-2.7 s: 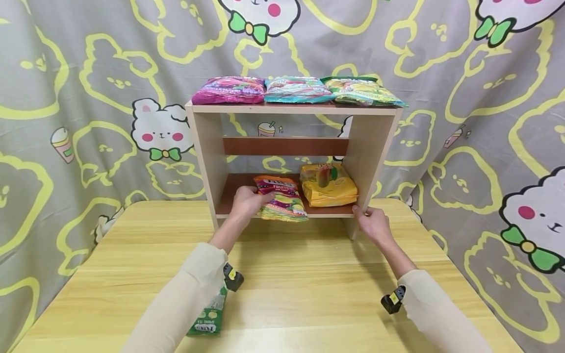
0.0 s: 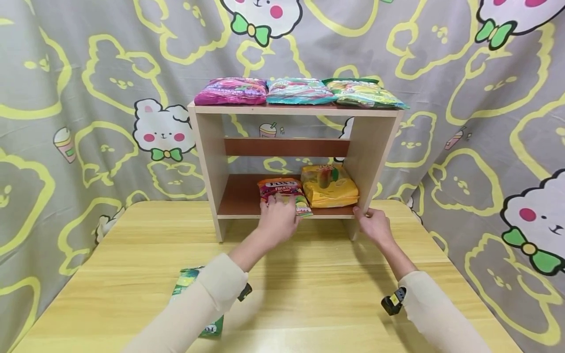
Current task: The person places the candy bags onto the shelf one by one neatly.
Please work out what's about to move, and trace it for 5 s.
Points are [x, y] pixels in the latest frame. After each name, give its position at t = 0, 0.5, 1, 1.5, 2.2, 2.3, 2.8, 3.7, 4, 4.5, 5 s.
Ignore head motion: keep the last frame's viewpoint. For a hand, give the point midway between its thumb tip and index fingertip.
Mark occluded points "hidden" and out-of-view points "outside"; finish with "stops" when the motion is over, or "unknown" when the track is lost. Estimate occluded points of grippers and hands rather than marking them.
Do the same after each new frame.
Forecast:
green Fox's candy bag: [189, 284] [189, 284] [189, 284] [189, 284] [189, 284] [189, 284] [189, 284] [189, 284] [189, 284] [189, 284] [201, 298]
left hand: [297, 210] [303, 219] [300, 211] [301, 208] [298, 204] [297, 203] [285, 203] [260, 220] [239, 242] [220, 267] [214, 276]

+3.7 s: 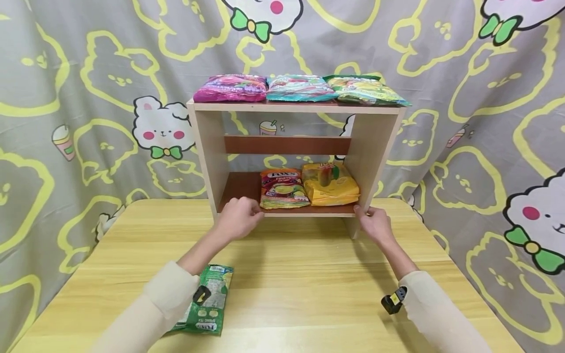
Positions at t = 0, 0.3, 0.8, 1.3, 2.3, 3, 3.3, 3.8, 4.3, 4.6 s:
green Fox's candy bag: [205, 301] [205, 301] [205, 301] [198, 299] [198, 299] [208, 290] [214, 285] [241, 261] [269, 238] [273, 242]
left hand: [260, 219] [239, 241] [220, 266] [214, 274] [214, 274] [223, 269] [227, 265] [248, 246] [263, 232] [263, 241]

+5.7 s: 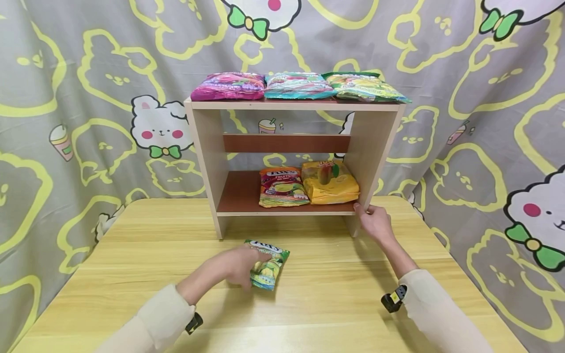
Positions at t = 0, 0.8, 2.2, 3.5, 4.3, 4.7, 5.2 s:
green Fox's candy bag: [264, 265] [260, 267] [257, 268] [260, 266] [260, 264] [260, 261] [261, 223]
left hand: [258, 275] [262, 277] [249, 262] [255, 255] [257, 249] [259, 244] [259, 207]

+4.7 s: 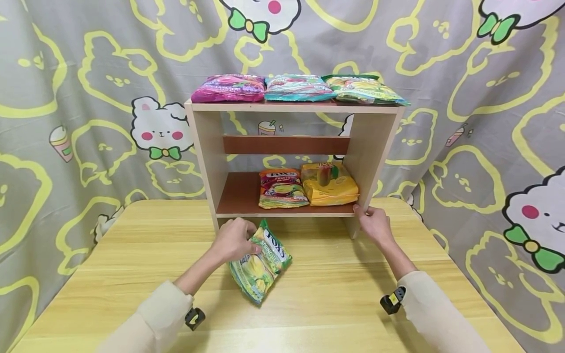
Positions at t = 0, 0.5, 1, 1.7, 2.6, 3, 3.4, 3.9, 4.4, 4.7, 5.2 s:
green Fox's candy bag: [260, 262] [261, 224] [258, 184] [255, 184] [253, 189] [253, 190] [257, 190] [248, 189] [245, 190] [244, 190] hidden
left hand: [259, 246] [259, 208] [251, 172] [243, 174] [242, 181] [244, 184] [257, 185] [262, 192] [260, 192] [257, 191] unknown

